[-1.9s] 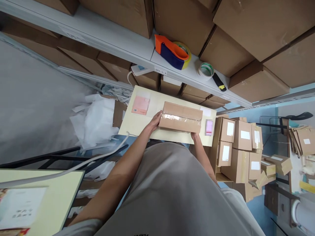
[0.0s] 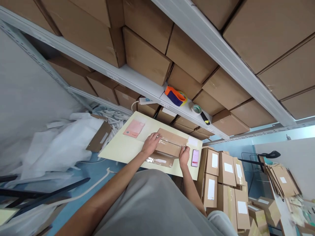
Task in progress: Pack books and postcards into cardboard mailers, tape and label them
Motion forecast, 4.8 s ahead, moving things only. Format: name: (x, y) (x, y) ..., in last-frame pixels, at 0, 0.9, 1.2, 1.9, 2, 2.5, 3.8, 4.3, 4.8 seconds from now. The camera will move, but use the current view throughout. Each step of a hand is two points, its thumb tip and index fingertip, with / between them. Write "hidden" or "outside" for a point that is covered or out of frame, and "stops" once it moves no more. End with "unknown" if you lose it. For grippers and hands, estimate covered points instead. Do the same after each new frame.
orange and blue tape dispenser: (176, 96) (174, 95) (174, 101) (177, 139) (177, 141) (172, 148) (184, 143) (180, 142) (180, 143)
left hand: (157, 139)/(163, 138) (165, 115)/(168, 115) (158, 129)/(162, 129) (168, 149)/(169, 147) (168, 151)/(169, 149) (168, 140)/(168, 138) (156, 134)/(154, 135) (155, 134)/(153, 135) (155, 136)/(152, 134)
right hand: (184, 146)/(183, 147) (175, 102)/(178, 96) (173, 110)/(176, 106) (173, 147)/(171, 142) (173, 147)/(170, 144) (167, 156)/(167, 150) (182, 145)/(187, 148) (177, 143)/(182, 147) (176, 145)/(183, 147)

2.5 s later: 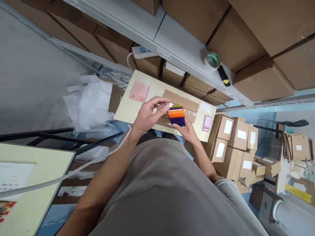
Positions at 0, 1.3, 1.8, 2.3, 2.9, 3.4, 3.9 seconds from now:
brown cardboard mailer box: (180, 107) (180, 107) (180, 107) (176, 111) (179, 114) (183, 115) (184, 114)
orange and blue tape dispenser: (177, 115) (192, 108) (186, 106) (187, 107) (203, 114) (216, 120) (203, 119)
left hand: (170, 107)/(170, 103) (158, 97)/(157, 98) (158, 97)/(157, 98) (160, 100)/(157, 97) (175, 104)/(173, 96) (177, 106)/(173, 96) (178, 106)/(174, 96)
right hand: (171, 124)/(172, 117) (190, 113)/(196, 115) (184, 110)/(191, 113) (182, 111)/(191, 114) (195, 117)/(202, 119) (206, 123)/(212, 122) (195, 120)/(197, 120)

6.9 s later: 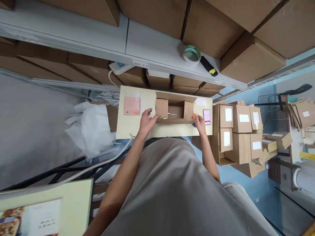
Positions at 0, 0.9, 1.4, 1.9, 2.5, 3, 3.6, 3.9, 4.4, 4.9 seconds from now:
pink book with white foam wrap: (132, 105) (132, 105) (132, 105) (131, 104) (130, 103) (155, 104) (172, 106) (179, 100) (177, 102) (174, 105)
left hand: (157, 115)/(154, 109) (162, 129)/(162, 120) (150, 120)/(150, 119) unknown

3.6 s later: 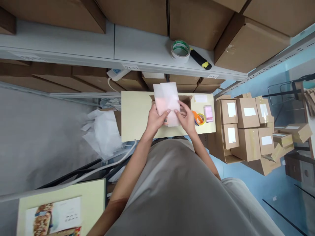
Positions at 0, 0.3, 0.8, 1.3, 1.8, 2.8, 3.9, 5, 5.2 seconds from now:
brown cardboard mailer box: (171, 108) (171, 108) (170, 109) (170, 110) (170, 110) (170, 110) (167, 112) (159, 112) (159, 112)
pink book with white foam wrap: (167, 105) (174, 98) (172, 101) (169, 104) (164, 116) (171, 110) hidden hidden hidden
left hand: (170, 110)/(163, 105) (168, 109)/(166, 104) (166, 119)/(164, 114) (157, 116)/(151, 104) (149, 117)/(148, 110) (159, 114)/(148, 100) (149, 113)/(152, 110) (155, 115)/(158, 110) (156, 115)/(158, 112)
right hand: (174, 108)/(176, 101) (179, 103)/(179, 99) (181, 106)/(179, 103) (180, 109)/(177, 107) (165, 115)/(168, 111) (188, 116)/(191, 108) (187, 111)/(185, 111) (193, 118)/(196, 117) (193, 119)/(196, 118)

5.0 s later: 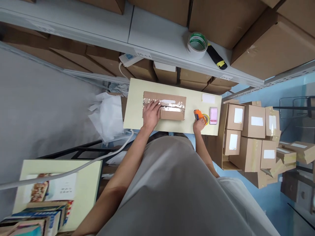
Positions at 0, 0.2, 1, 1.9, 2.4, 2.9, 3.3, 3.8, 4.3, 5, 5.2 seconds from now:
brown cardboard mailer box: (164, 106) (164, 106) (154, 104) (137, 106) (137, 106) (137, 106) (137, 106) (137, 106) (151, 107) (160, 108) (165, 108)
orange and blue tape dispenser: (201, 117) (200, 117) (149, 106) (138, 106) (136, 107) (141, 106) (146, 104) (153, 107) (154, 108) (162, 108) (181, 108)
left hand: (160, 108)/(163, 104) (160, 108)/(163, 105) (159, 107)/(164, 105) (149, 101)/(153, 104) (148, 104)/(149, 105) (135, 105)/(136, 107) (139, 106)/(141, 108) (146, 105)/(146, 109) (150, 106)/(149, 108) (154, 105)/(153, 106) (153, 105)/(153, 106)
right hand: (197, 119)/(200, 117) (197, 119)/(199, 119) (165, 106)/(175, 112) (153, 113)/(168, 110) (149, 115)/(165, 112) (150, 113)/(166, 111) (153, 111)/(171, 110) (158, 114)/(175, 111) (158, 114)/(174, 112) (162, 114)/(177, 112) (179, 114)/(192, 113)

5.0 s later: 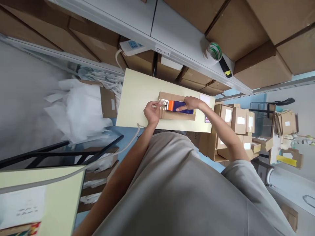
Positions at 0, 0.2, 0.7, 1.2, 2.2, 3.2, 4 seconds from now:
brown cardboard mailer box: (177, 107) (180, 107) (183, 106) (183, 107) (179, 107) (173, 107) (167, 104)
orange and blue tape dispenser: (180, 107) (196, 108) (210, 111) (205, 113) (201, 114) (198, 117) (198, 117)
left hand: (160, 102)/(159, 104) (159, 102)/(158, 104) (157, 103)/(156, 103) (158, 103)/(156, 104) (161, 104)/(150, 101) (153, 106)/(153, 102) (152, 120)/(146, 111)
right hand: (173, 113)/(185, 111) (190, 113)/(199, 112) (206, 115)/(210, 115) (199, 117)/(203, 115) (197, 113)/(196, 113) (191, 110)/(191, 110) (182, 123)/(181, 122)

